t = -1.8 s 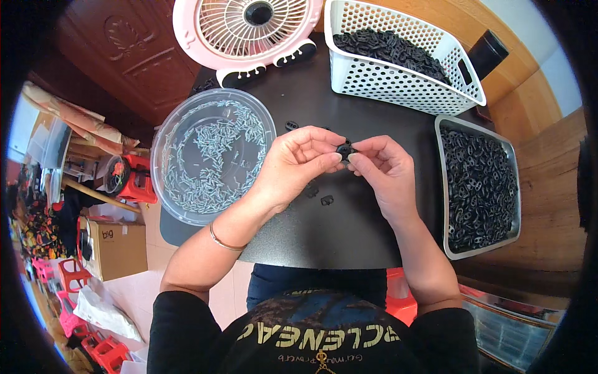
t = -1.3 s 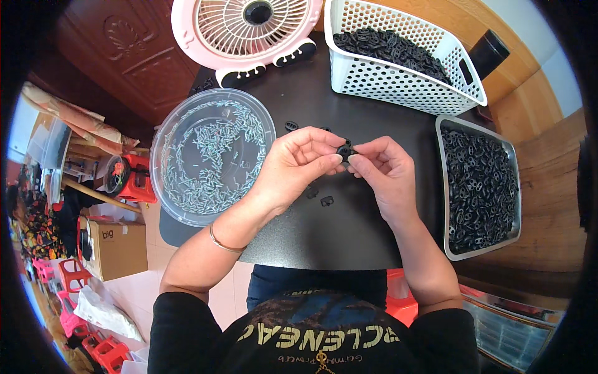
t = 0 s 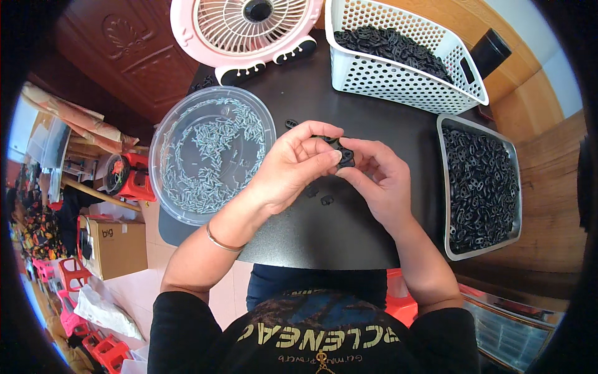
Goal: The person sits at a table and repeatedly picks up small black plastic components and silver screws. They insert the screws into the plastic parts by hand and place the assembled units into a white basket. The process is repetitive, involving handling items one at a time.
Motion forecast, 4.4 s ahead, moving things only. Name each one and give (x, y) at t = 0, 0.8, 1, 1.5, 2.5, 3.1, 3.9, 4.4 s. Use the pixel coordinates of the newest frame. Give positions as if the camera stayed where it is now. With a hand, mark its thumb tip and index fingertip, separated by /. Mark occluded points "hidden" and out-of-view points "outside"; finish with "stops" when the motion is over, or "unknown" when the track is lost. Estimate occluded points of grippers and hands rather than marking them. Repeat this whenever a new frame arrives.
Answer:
left hand: (336, 155)/(340, 135) (339, 162)/(339, 135) (339, 161)/(337, 135) (337, 161)/(339, 135) (226, 165)/(229, 159) (327, 150)/(326, 141) (325, 144)/(330, 150) (328, 151)/(331, 151)
right hand: (341, 171)/(346, 142) (338, 178)/(345, 155) (339, 175)/(345, 152) (339, 174)/(343, 152) (355, 150)/(356, 136) (335, 169)/(330, 159) (353, 146)/(348, 134) (354, 147)/(350, 137)

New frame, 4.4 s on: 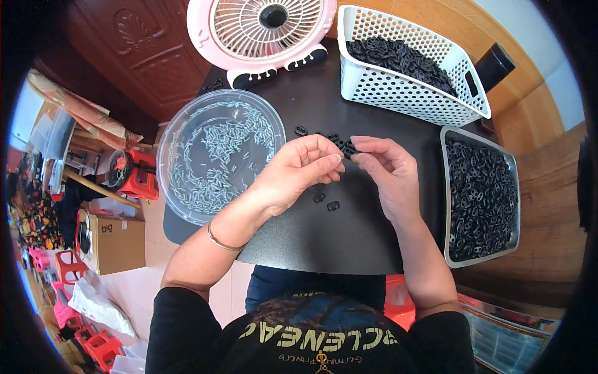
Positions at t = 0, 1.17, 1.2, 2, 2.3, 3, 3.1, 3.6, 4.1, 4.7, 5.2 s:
small black plastic insert: (356, 153) (351, 157) (351, 157) (354, 150) (351, 152) (352, 151) (356, 148) (369, 138) (367, 139) (358, 151) (357, 155)
small silver screw: (342, 157) (344, 160) (344, 160) hidden hidden hidden (349, 151) (363, 143) (358, 148) (352, 155) hidden
left hand: (337, 158)/(340, 158) (336, 164)/(334, 137) (337, 164)/(334, 137) (338, 155)/(337, 155) (339, 155)/(339, 160) (328, 155)/(326, 148) (302, 145)/(301, 135) (321, 165)/(330, 151) (338, 168)/(339, 158) (340, 161)/(345, 144) (339, 163)/(332, 153)
right hand: (362, 155)/(358, 146) (354, 161)/(353, 154) (354, 162)/(353, 154) (357, 156)/(355, 151) (353, 159)/(353, 153) (355, 154)/(353, 150) (360, 150)/(357, 143) (373, 142)/(367, 129) (372, 144)/(366, 130) (361, 157)/(359, 144) (358, 163)/(356, 149)

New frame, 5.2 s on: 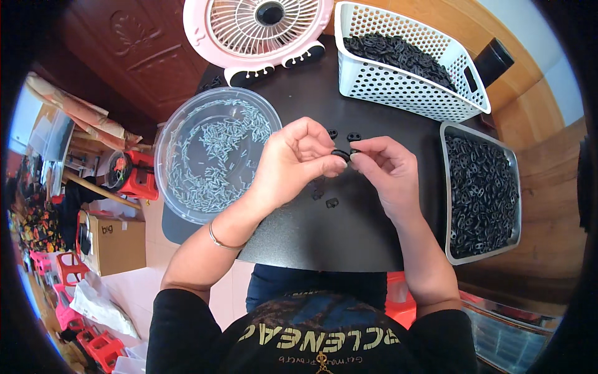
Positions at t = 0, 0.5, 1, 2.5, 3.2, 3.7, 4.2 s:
small black plastic insert: (355, 151) (368, 135) (423, 116) (357, 148) stops
black oval plastic housing: (341, 154) hidden hidden (346, 145) (346, 145) (349, 144) (352, 148)
left hand: (336, 159)/(330, 149) (338, 160)/(338, 146) (370, 173)/(381, 160) (335, 146)/(341, 135) (338, 147)/(344, 133) (343, 151)/(347, 131) (345, 155)/(350, 138)
right hand: (355, 159)/(354, 145) (371, 141)/(370, 131) (423, 120)/(426, 112) (360, 154)/(357, 143) (364, 151)/(363, 141) (363, 152)/(365, 144) (360, 154)/(363, 146)

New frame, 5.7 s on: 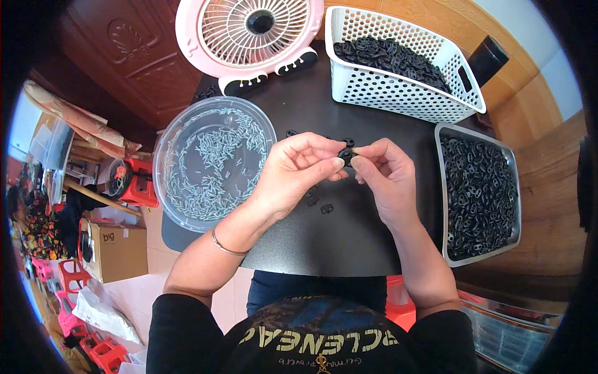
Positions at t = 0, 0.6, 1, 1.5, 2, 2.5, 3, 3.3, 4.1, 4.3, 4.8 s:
left hand: (338, 162)/(342, 150) (337, 163)/(344, 144) (333, 154)/(337, 141) (334, 159)/(333, 143) (333, 159)/(331, 144) (334, 161)/(330, 146) (332, 156)/(331, 140) (332, 154)/(332, 140) (333, 157)/(337, 148) (332, 154)/(336, 147) (332, 160)/(331, 140)
right hand: (354, 161)/(357, 156) (354, 159)/(356, 150) (342, 174)/(343, 147) (338, 177)/(342, 150) (336, 176)/(342, 153) (337, 179)/(342, 156) (340, 172)/(341, 145) (347, 162)/(347, 145) (352, 160)/(348, 145) (349, 160)/(346, 144) (334, 178)/(340, 153)

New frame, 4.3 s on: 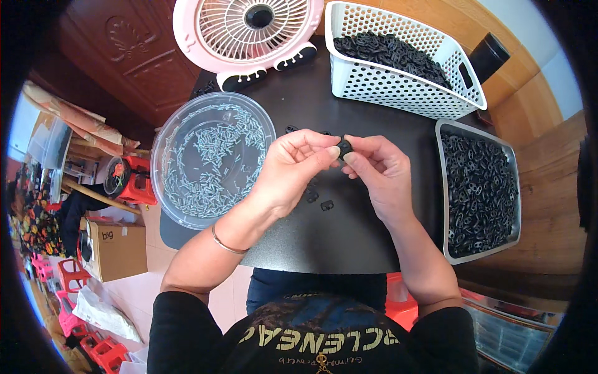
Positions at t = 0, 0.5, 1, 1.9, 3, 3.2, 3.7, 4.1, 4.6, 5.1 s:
black oval plastic housing: (344, 148) (343, 162) (342, 155) (340, 149) (343, 145) (344, 146) (344, 146) (345, 147) (343, 149) (343, 156)
left hand: (332, 150)/(336, 143) (331, 156)/(330, 136) (331, 152)/(329, 132) (338, 153)/(340, 143) (335, 152)/(336, 139) (335, 153)/(337, 140) (336, 154)/(339, 141) (337, 155)/(340, 143) (335, 156)/(340, 146) (330, 151)/(333, 137)
right hand: (349, 156)/(345, 140) (334, 174)/(339, 149) (337, 169)/(338, 145) (352, 153)/(349, 144) (354, 153)/(354, 144) (354, 154)/(355, 146) (356, 152)/(354, 145) (356, 152)/(357, 149) (353, 158)/(355, 151) (339, 170)/(342, 142)

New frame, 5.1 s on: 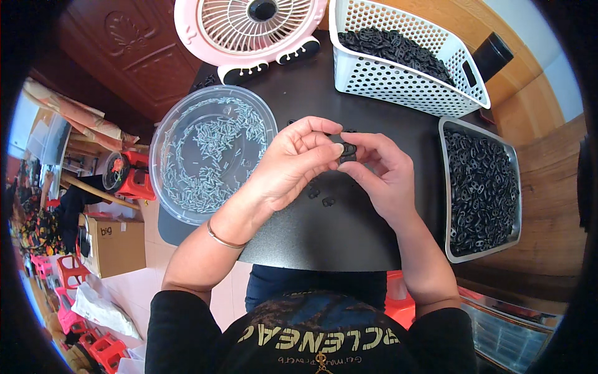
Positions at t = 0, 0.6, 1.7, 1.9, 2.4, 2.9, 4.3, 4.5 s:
left hand: (335, 146)/(338, 131) (338, 149)/(338, 134) (339, 156)/(342, 145) (339, 157)/(342, 147) (339, 153)/(342, 136) (338, 154)/(341, 135) (335, 155)/(340, 131) (336, 151)/(341, 130)
right hand: (344, 165)/(348, 136) (342, 168)/(348, 142) (341, 168)/(348, 146) (342, 169)/(350, 145) (340, 171)/(344, 140) (345, 173)/(347, 146) (340, 178)/(340, 143) (340, 175)/(341, 143)

